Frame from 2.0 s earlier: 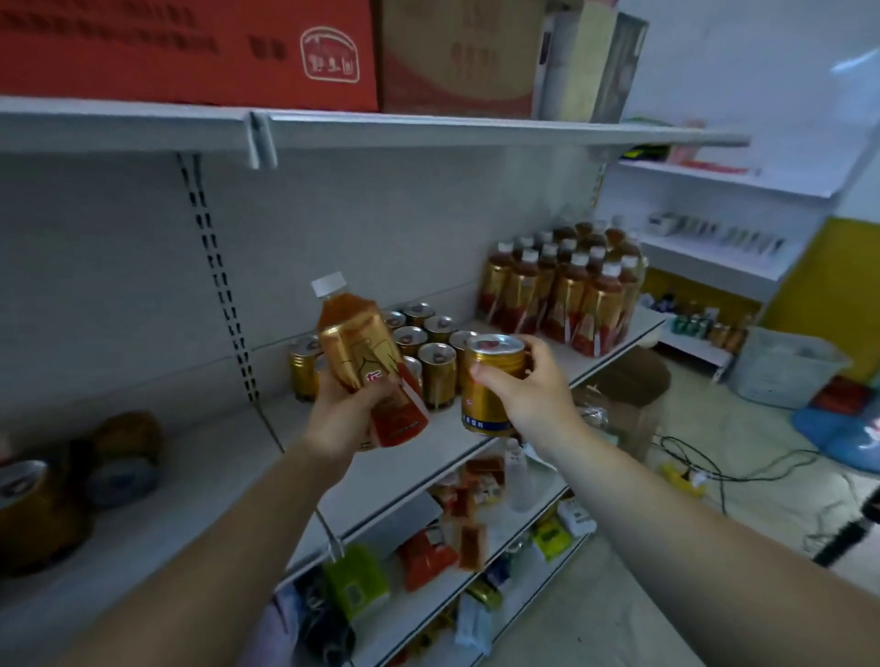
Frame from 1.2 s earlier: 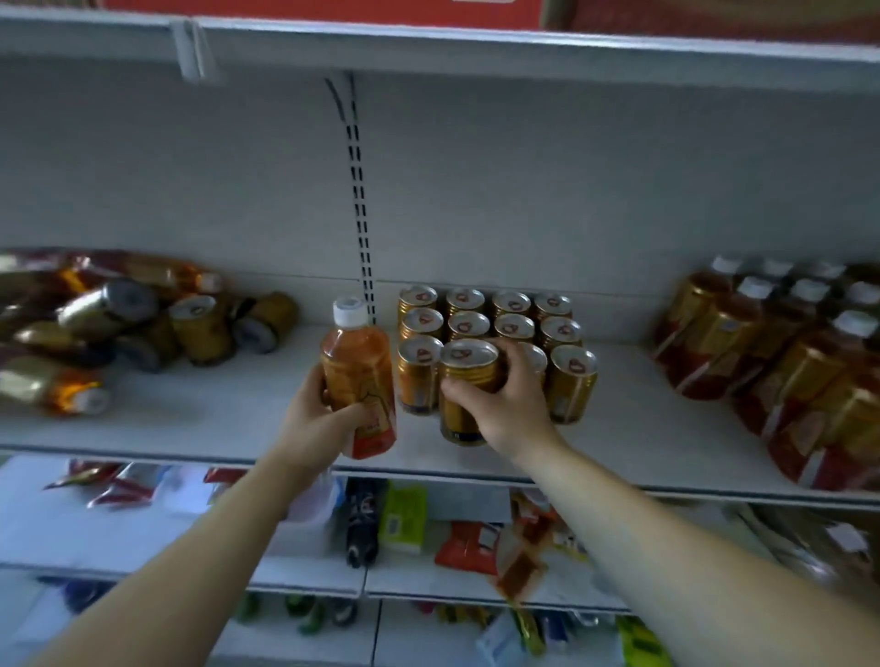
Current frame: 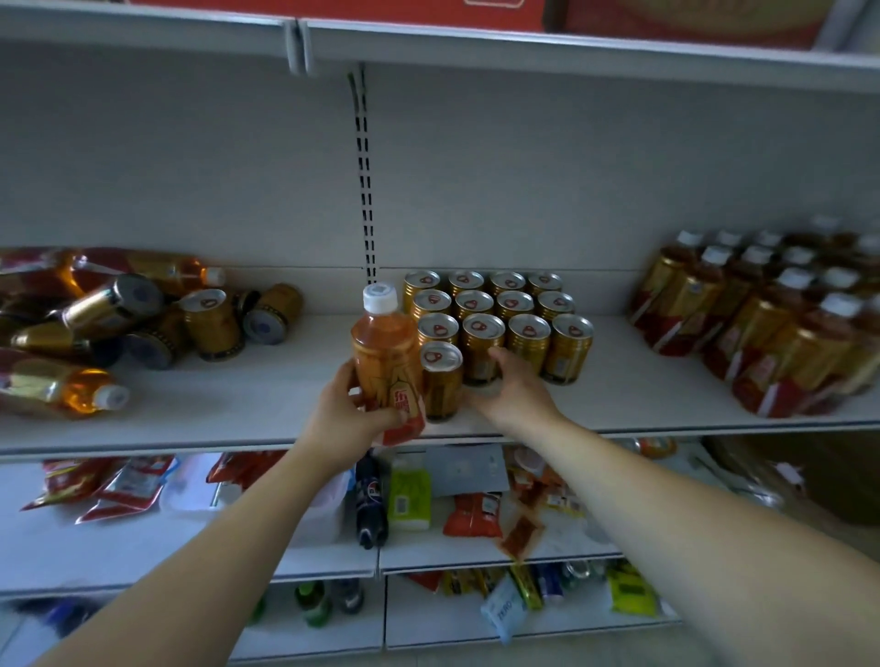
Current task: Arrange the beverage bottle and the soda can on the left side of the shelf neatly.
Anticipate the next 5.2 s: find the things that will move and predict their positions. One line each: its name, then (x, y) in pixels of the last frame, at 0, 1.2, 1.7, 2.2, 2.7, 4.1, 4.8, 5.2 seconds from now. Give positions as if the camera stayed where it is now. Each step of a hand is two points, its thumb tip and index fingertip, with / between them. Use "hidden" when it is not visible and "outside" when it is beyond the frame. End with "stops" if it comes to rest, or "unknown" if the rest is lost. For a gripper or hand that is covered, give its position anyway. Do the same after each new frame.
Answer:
amber tea bottle with white cap: (389, 369) (740, 368) (720, 337) (723, 323) stops
left hand: (403, 414)/(382, 365) (751, 406)/(710, 362) (726, 373)/(687, 328) (730, 365)/(673, 319) (622, 434)/(587, 351) outside outside outside
right hand: (449, 390)/(466, 365) (823, 417)/(855, 393) (816, 421)/(852, 397) (835, 406)/(850, 389) (716, 376)/(738, 343) outside/(8, 236) (6, 287)/(17, 247) outside

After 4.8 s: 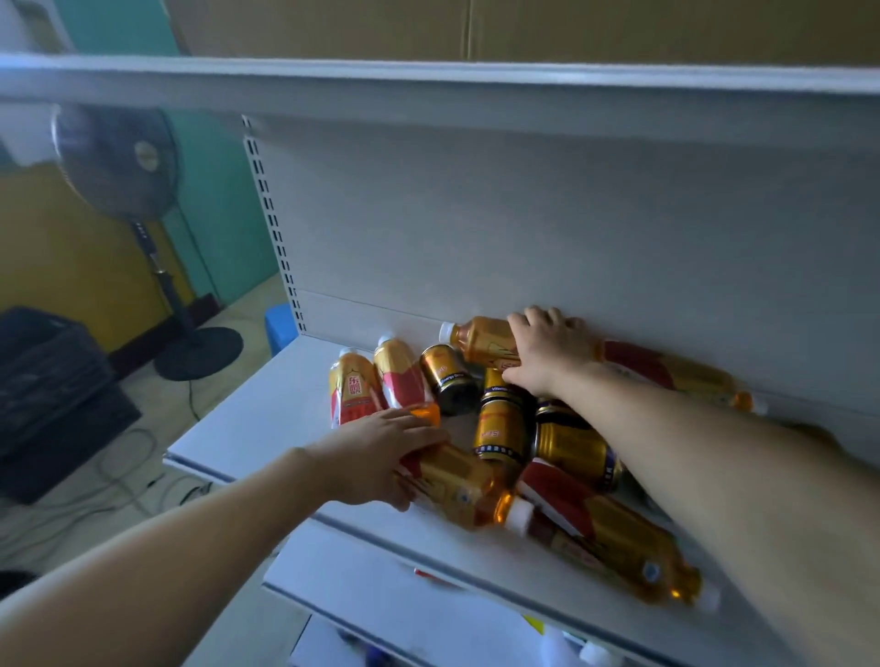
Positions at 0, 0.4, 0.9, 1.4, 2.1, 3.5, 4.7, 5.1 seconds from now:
amber tea bottle with white cap: (458, 484) (424, 390) (602, 415) hidden hidden outside outside outside
amber tea bottle with white cap: (495, 341) (515, 301) (784, 494) hidden hidden outside outside outside
left hand: (415, 497)/(453, 419) (430, 441)/(417, 381) (580, 412)/(610, 421) unknown
right hand: (504, 367)/(513, 321) (497, 322)/(521, 304) (829, 489)/(736, 471) unknown

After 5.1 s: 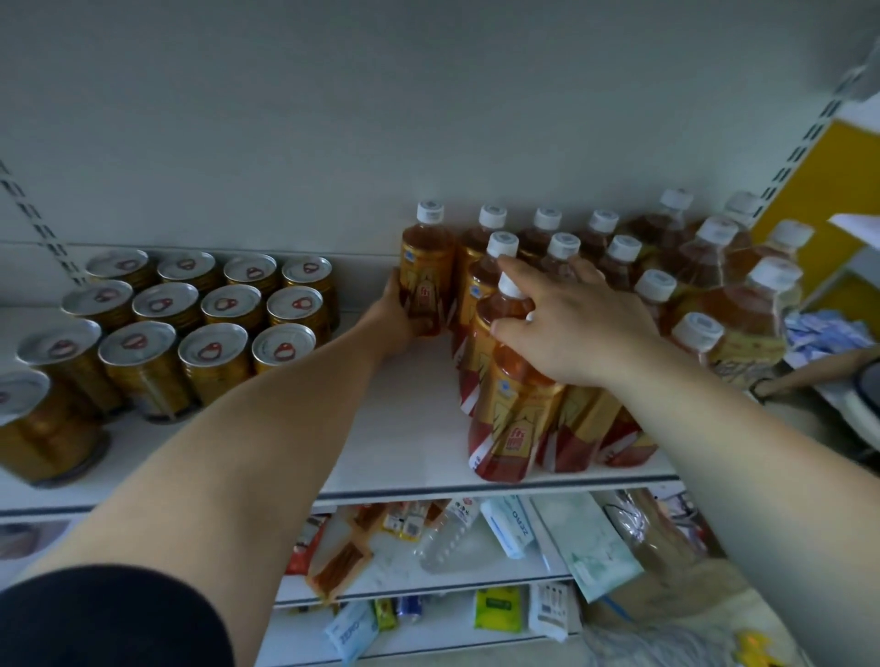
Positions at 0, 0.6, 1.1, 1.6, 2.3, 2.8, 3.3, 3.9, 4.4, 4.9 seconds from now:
gold drink can: hidden hidden outside outside outside outside outside outside outside (27, 463)
left hand: (446, 322)/(402, 270) (308, 346)/(307, 269) outside outside outside outside outside outside outside outside
right hand: (494, 308)/(503, 243) (381, 320)/(418, 269) outside outside outside outside outside outside outside (1, 476)/(46, 414)

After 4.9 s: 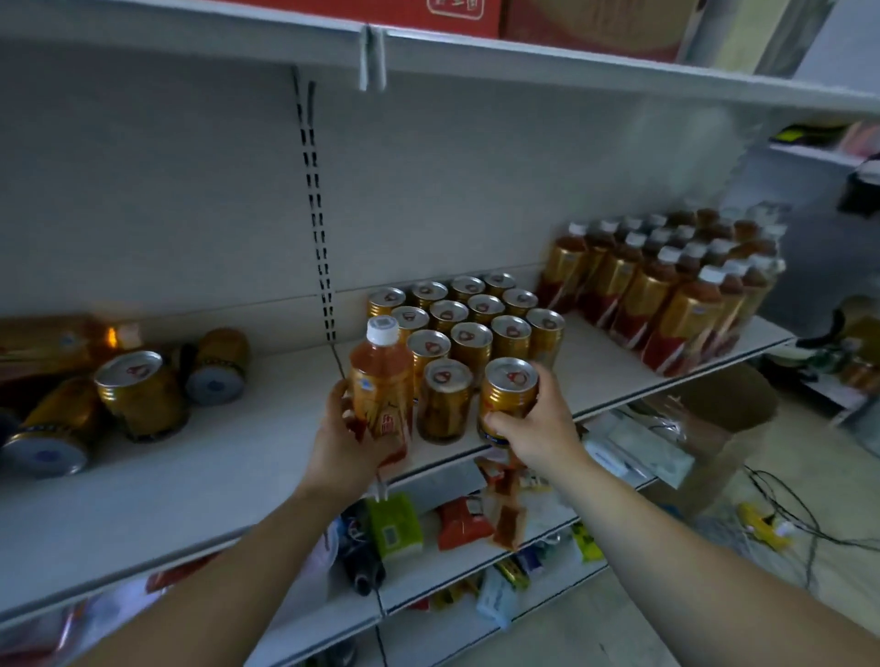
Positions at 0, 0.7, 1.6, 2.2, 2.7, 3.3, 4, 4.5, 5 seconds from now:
amber tea bottle with white cap: (381, 393) (376, 391) (625, 294) (596, 301) (590, 287) hidden hidden hidden hidden
gold drink can: (507, 400) (492, 387) stops
gold drink can: (140, 395) (140, 395) (140, 395) (140, 395) (140, 395) (140, 395) (140, 395) (144, 423) (92, 486)
left hand: (401, 437)/(364, 383) (408, 433)/(377, 391) (660, 327)/(618, 294) (619, 324)/(585, 299) (620, 309)/(566, 286) (541, 377)/(500, 327) outside outside outside
right hand: (486, 416)/(513, 367) (472, 412)/(491, 357) (683, 282)/(684, 251) (692, 285)/(688, 270) (695, 284)/(686, 267) (534, 285)/(525, 253) (85, 431)/(109, 369) (104, 446)/(137, 394) (29, 499)/(135, 417)

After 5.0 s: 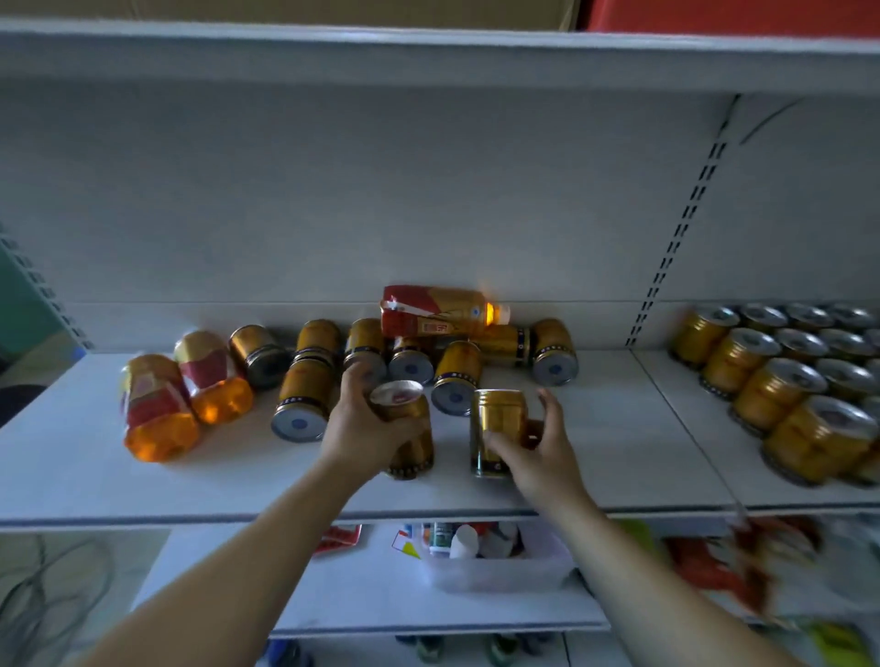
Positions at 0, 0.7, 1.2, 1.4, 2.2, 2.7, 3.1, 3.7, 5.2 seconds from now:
gold drink can: (403, 429) (478, 410) (768, 481) outside outside outside outside stops
gold drink can: (498, 433) (575, 419) outside outside outside outside outside hidden hidden
amber tea bottle with white cap: (157, 406) (157, 406) hidden hidden hidden hidden hidden hidden (130, 411)
left hand: (421, 417)/(375, 362) (454, 378)/(485, 386) (775, 474)/(757, 400) outside outside outside outside/(817, 367) (712, 481)/(652, 396) (140, 417)/(109, 393)
right hand: (482, 433)/(530, 386) (587, 393)/(553, 402) outside outside outside outside outside (703, 401)/(671, 336) (155, 381)/(203, 333)

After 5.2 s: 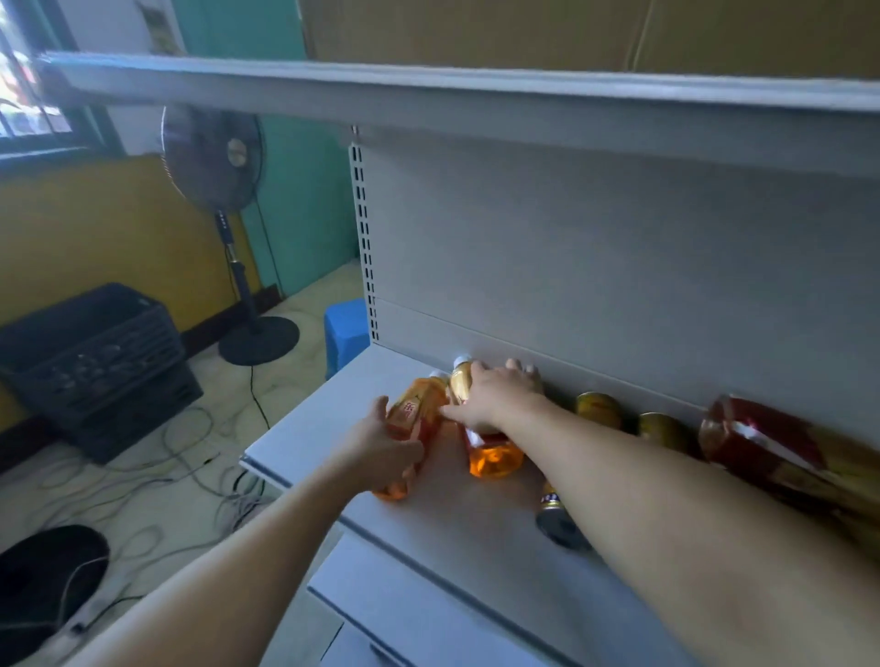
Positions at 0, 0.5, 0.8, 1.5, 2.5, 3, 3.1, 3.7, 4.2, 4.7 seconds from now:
amber tea bottle with white cap: (410, 430) (432, 410) (738, 630) hidden hidden hidden hidden hidden hidden hidden
amber tea bottle with white cap: (484, 424) (550, 448) outside hidden hidden hidden hidden hidden hidden hidden
left hand: (418, 442)/(395, 402) (402, 465)/(444, 419) outside/(767, 659) unknown
right hand: (437, 408)/(479, 368) (553, 434)/(532, 408) outside unknown

